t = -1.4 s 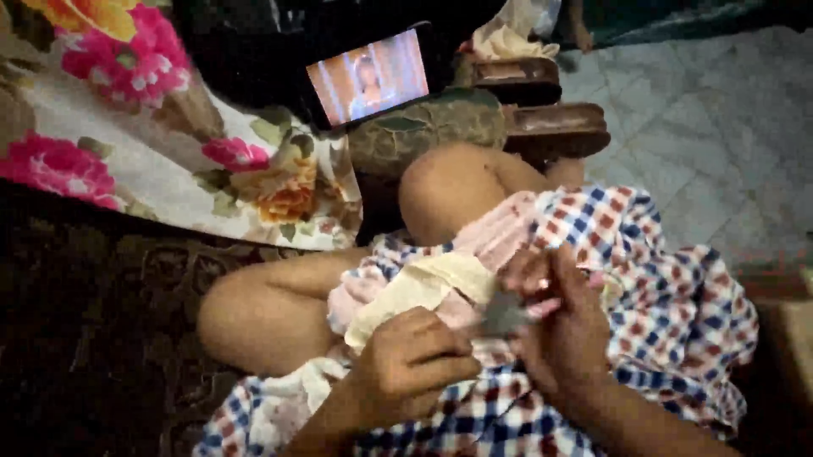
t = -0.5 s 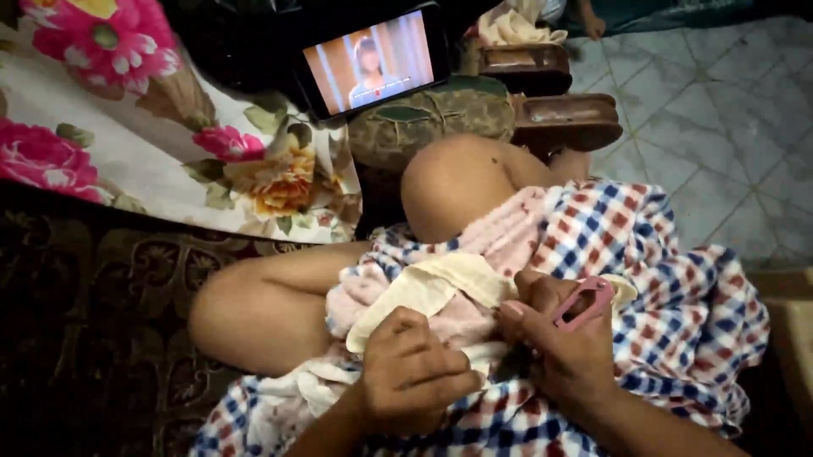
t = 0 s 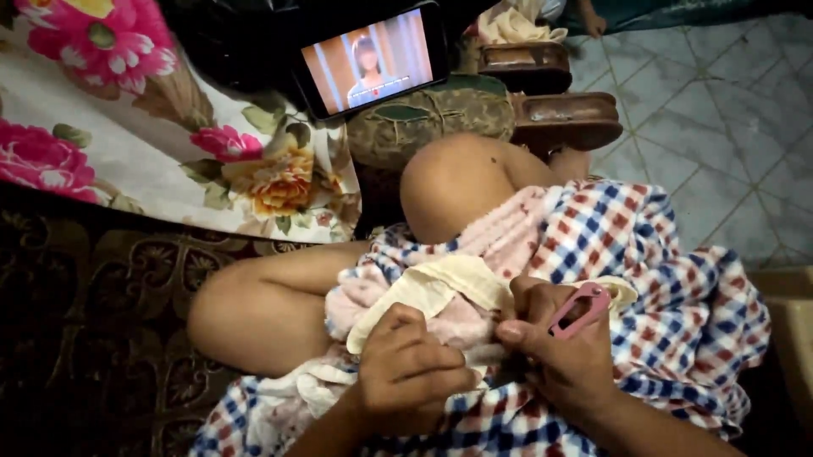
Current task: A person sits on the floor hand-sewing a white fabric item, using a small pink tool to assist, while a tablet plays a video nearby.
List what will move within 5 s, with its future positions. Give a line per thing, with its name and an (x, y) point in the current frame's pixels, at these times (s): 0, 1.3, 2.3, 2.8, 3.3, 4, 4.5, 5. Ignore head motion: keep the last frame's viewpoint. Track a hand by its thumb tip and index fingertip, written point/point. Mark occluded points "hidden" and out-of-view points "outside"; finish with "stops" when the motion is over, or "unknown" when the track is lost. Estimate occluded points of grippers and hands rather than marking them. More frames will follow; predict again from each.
pink thread snips: (559, 328) (557, 328) (546, 347) (547, 345) (537, 346) (534, 348) (537, 346) (529, 348)
checkered blanket with cream trim: (521, 330) (510, 330) (505, 333) (506, 332) (506, 332) (503, 332) stops
left hand: (466, 380)/(473, 384) (457, 359)/(459, 369) (437, 356)/(445, 365) (438, 353)/(441, 359) (436, 356)/(439, 360) (436, 357)/(439, 360) (429, 353)/(430, 356) (427, 352)/(429, 355)
right hand: (504, 334)/(541, 353) (517, 338)/(529, 346) (526, 401)/(519, 360) (518, 382)/(518, 355) (490, 378)/(512, 359) (492, 369)/(508, 361) (496, 343)/(509, 358) (504, 386)/(503, 359)

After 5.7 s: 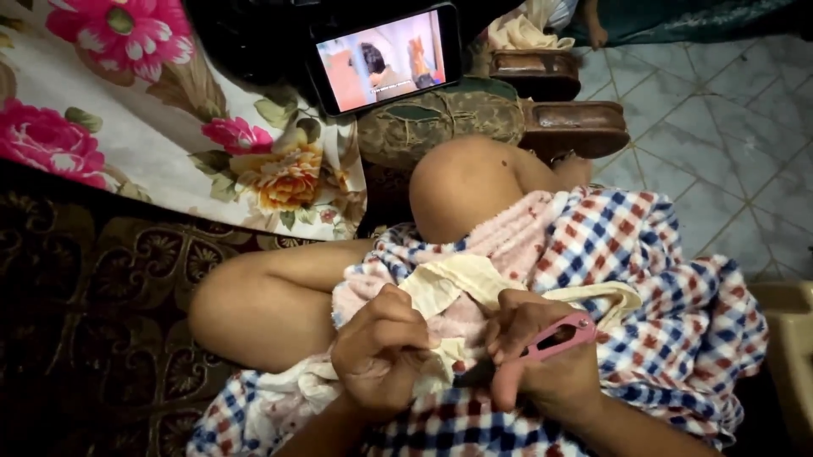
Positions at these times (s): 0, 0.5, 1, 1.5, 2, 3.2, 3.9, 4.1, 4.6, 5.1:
pink thread snips: (531, 352) (613, 386) (629, 426) hidden hidden (712, 327) (716, 333) (715, 336) (720, 333) (752, 353)
checkered blanket with cream trim: (514, 330) (545, 355) (622, 426) (588, 371) (614, 387) (629, 325) (630, 327) (628, 327) (629, 327) (641, 331)
left hand: (427, 344)/(429, 347) (412, 429)/(421, 410) outside/(508, 431) outside unknown
right hand: (500, 404)/(508, 363) (624, 411)/(583, 376) outside/(615, 432) unknown

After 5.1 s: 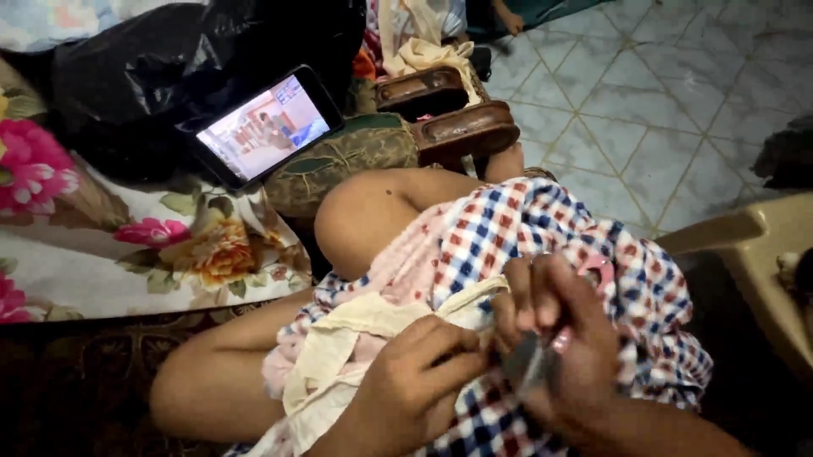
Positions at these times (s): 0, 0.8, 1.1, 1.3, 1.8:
pink thread snips: (563, 333) (540, 303) (537, 304) (542, 302) (535, 303)
checkered blanket with cream trim: (495, 328) (479, 323) stops
left hand: (471, 378)/(488, 362) (468, 370)/(473, 360) stops
right hand: (561, 264)/(557, 316) (488, 293)/(516, 325) (486, 296)/(516, 328) (491, 291)/(519, 321) (486, 296)/(514, 326)

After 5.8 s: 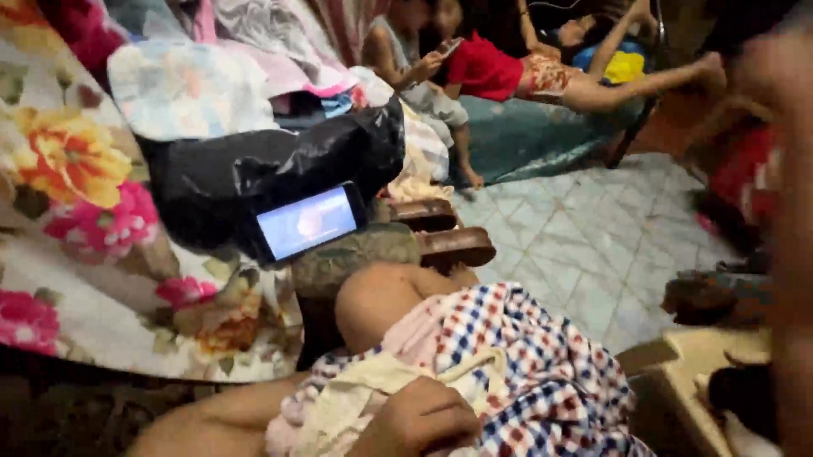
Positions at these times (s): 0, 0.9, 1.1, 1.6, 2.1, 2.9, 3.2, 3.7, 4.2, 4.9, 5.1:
pink thread snips: hidden (492, 360) (508, 386) (505, 374) (508, 380) (505, 377) (503, 378) (499, 375) (490, 372) stops
checkered blanket with cream trim: (476, 378) (472, 384) (463, 385) (458, 384) (459, 385) (456, 386) stops
left hand: (473, 437)/(472, 430) (459, 438)/(470, 427) (456, 441)/(464, 432) (445, 435)/(456, 428) (450, 435)/(457, 430) (443, 443)/(456, 434) (443, 438)/(452, 431) (444, 434)/(450, 431) (444, 433)/(449, 429) (438, 433)/(443, 432) (439, 432)/(442, 428)
right hand: (744, 70)/(746, 61) (535, 322)/(492, 342) (513, 332)/(511, 371) (467, 369)/(475, 400) (468, 377)/(473, 381) (466, 376)/(487, 402) (465, 378)/(488, 405) (466, 379)/(489, 398) (459, 389)/(485, 400) (467, 374)/(488, 388) (466, 375)/(481, 392)

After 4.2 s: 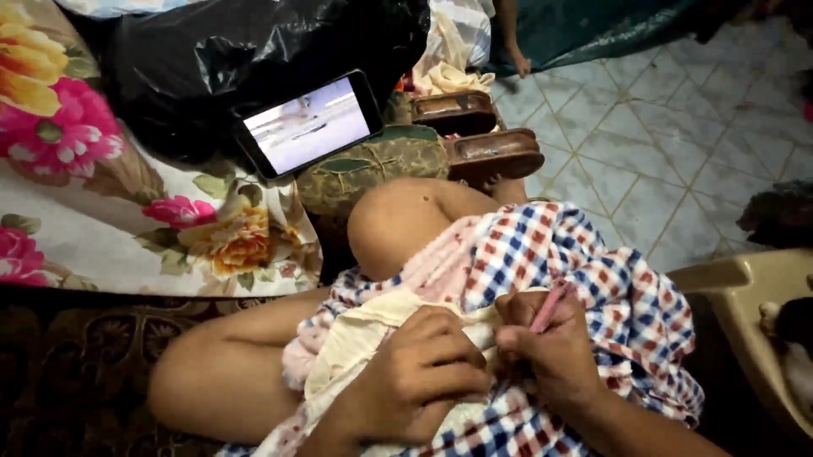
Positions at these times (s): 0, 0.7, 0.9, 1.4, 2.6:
pink thread snips: (540, 321) (545, 328) (544, 328) (547, 330) (560, 330)
checkered blanket with cream trim: (492, 335) (491, 335) (490, 334) (490, 335) (528, 321)
left hand: (477, 393)/(484, 391) (469, 391)/(476, 393) (471, 390)/(476, 389) (470, 392)/(475, 391) (495, 393)/(499, 388)
right hand: (498, 337)/(529, 352) (511, 322)/(535, 340) (509, 323)/(526, 344) (509, 325)/(530, 354) (539, 292)/(544, 327)

